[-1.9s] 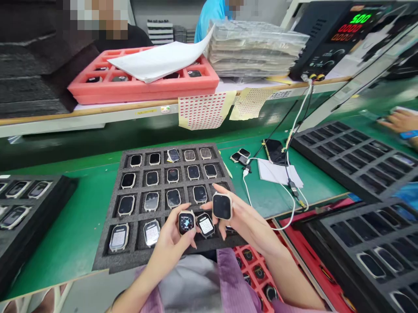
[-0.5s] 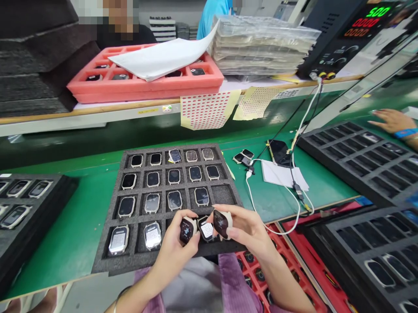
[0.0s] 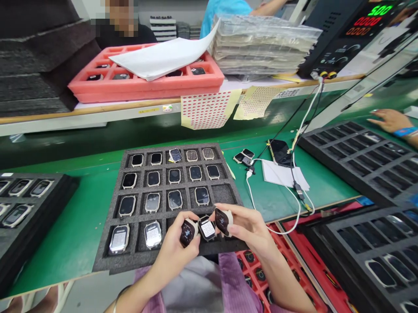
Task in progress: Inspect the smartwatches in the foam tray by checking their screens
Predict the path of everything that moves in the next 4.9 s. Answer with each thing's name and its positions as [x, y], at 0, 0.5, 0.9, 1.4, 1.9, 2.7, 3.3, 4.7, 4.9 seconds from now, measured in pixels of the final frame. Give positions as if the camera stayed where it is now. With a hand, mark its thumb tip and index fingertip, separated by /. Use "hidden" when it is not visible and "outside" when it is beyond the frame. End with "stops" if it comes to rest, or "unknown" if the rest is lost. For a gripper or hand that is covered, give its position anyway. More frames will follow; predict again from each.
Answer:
silver square smartwatch: [188, 232] [188, 233] [188, 230] [191, 225] [193, 225] [188, 230] [188, 228] [187, 230] [187, 232]
left hand: [198, 235]/[198, 220] [199, 235]/[198, 219] [198, 234]/[197, 217] [195, 226]/[196, 205] [192, 224]/[197, 205] [196, 232]/[195, 219] [199, 232]/[196, 215] [198, 233]/[196, 219] [198, 234]/[196, 221]
right hand: [228, 227]/[217, 204] [227, 227]/[215, 205] [226, 228]/[213, 204] [226, 216]/[211, 197] [224, 214]/[214, 195] [230, 235]/[222, 214] [227, 218]/[214, 199] [227, 228]/[214, 207] [226, 229]/[214, 208]

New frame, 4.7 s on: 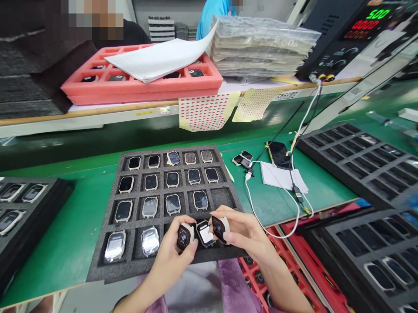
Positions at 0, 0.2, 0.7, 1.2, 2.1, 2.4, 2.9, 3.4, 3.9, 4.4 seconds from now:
left hand: [196, 240]/[194, 224] [196, 241]/[194, 226] [197, 241]/[194, 225] [198, 238]/[193, 208] [195, 237]/[194, 216] [194, 244]/[193, 231] [196, 243]/[193, 231] [193, 245]/[192, 234] stops
right hand: [226, 236]/[213, 214] [225, 237]/[212, 214] [225, 237]/[212, 215] [225, 227]/[213, 206] [226, 221]/[216, 199] [225, 230]/[214, 209] [228, 237]/[215, 216] stops

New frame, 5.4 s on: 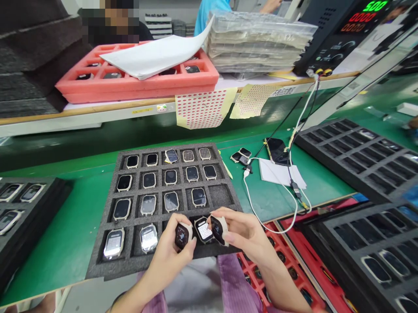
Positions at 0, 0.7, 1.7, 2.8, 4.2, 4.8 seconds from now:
silver square smartwatch: [183, 235] [182, 234] [188, 229] [188, 231] [177, 257] [177, 257]
silver square smartwatch: [219, 230] [220, 223] [218, 219] [217, 195] hidden [222, 215]
silver square smartwatch: [171, 201] [171, 201] [171, 201] [171, 201] [171, 201] [175, 220]
silver square smartwatch: [199, 197] [199, 197] [199, 197] [199, 197] [201, 214] [211, 200]
dark grey foam tray of smartwatches: [170, 201] [170, 201] [170, 201] [170, 201] [172, 215] [174, 215]
left hand: [191, 238]/[189, 230] [193, 234]/[188, 225] [187, 229]/[192, 211] [193, 228]/[193, 217] [181, 299]/[170, 276] [179, 220]/[177, 214]
right hand: [224, 235]/[213, 213] [225, 224]/[217, 205] [222, 217]/[214, 198] [217, 203]/[213, 181] [199, 211]/[199, 205] [205, 196]/[206, 192]

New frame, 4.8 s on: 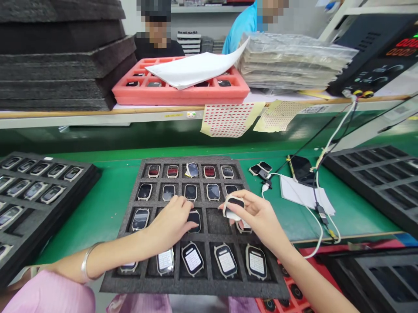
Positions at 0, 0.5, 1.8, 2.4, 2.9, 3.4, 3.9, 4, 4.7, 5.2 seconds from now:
silver square smartwatch: [193, 221] [191, 199] [189, 210] [190, 210] [189, 209] [188, 207] [191, 203] [192, 204] [192, 205] [187, 207]
silver square smartwatch: [234, 207] [217, 198] [213, 212] [214, 212] [215, 214] [216, 213] [215, 208] [214, 207] [213, 207] [213, 214]
left hand: [195, 223]/[194, 217] [197, 192]/[198, 190] [196, 220]/[204, 201] [195, 220]/[204, 203] [194, 219]/[203, 202] [194, 215]/[201, 197] [196, 218]/[198, 194] [196, 214]/[198, 194] [198, 212]/[200, 197] [195, 217]/[199, 203]
right hand: [226, 203]/[227, 199] [219, 199]/[210, 184] [216, 215]/[207, 199] [217, 215]/[207, 199] [218, 217]/[207, 202] [219, 217]/[208, 200] [218, 206]/[207, 192] [218, 206]/[207, 191] [217, 208]/[209, 192] [215, 219]/[208, 206]

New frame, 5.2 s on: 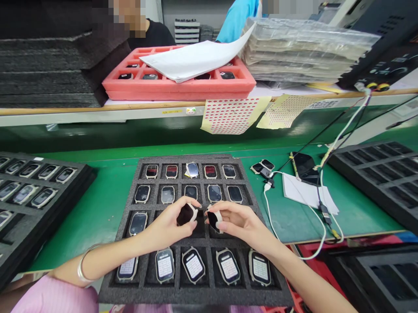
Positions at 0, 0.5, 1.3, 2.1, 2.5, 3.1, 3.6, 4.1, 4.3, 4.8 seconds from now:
right hand: [217, 226]/[210, 211] [218, 227]/[209, 211] [219, 229]/[209, 214] [220, 229]/[210, 212] [219, 228]/[210, 213] [219, 212]/[210, 196] [219, 213]/[209, 197] [217, 227]/[208, 212] [217, 233]/[207, 216] [219, 232]/[208, 215]

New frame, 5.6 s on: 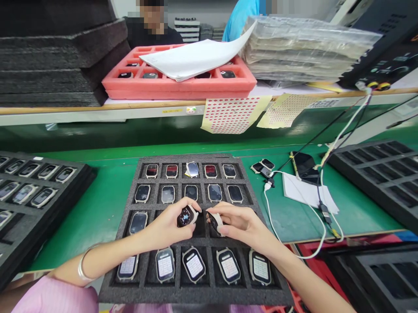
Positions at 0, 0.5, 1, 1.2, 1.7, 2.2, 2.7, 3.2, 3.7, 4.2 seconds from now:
silver square smartwatch: [187, 216] [189, 220] [188, 215] [187, 216] [186, 213] [192, 212] [194, 213] [195, 216] [195, 217] [196, 219]
silver square smartwatch: [216, 223] [216, 222] [217, 222] [217, 221] [218, 222] [218, 214] [218, 213] [218, 214] [216, 224] [216, 223]
left hand: [193, 226]/[201, 211] [192, 227]/[202, 213] [193, 224]/[201, 210] [192, 224]/[200, 210] [191, 222]/[198, 207] [195, 221]/[200, 201] [196, 217]/[203, 203] [198, 220]/[203, 207] [204, 218]/[203, 209] [206, 217]/[204, 211]
right hand: [219, 229]/[208, 212] [219, 228]/[209, 211] [219, 228]/[209, 209] [220, 226]/[210, 208] [221, 227]/[211, 209] [221, 208]/[209, 200] [221, 211]/[210, 194] [217, 220]/[210, 197] [216, 242]/[207, 210] [222, 232]/[214, 214]

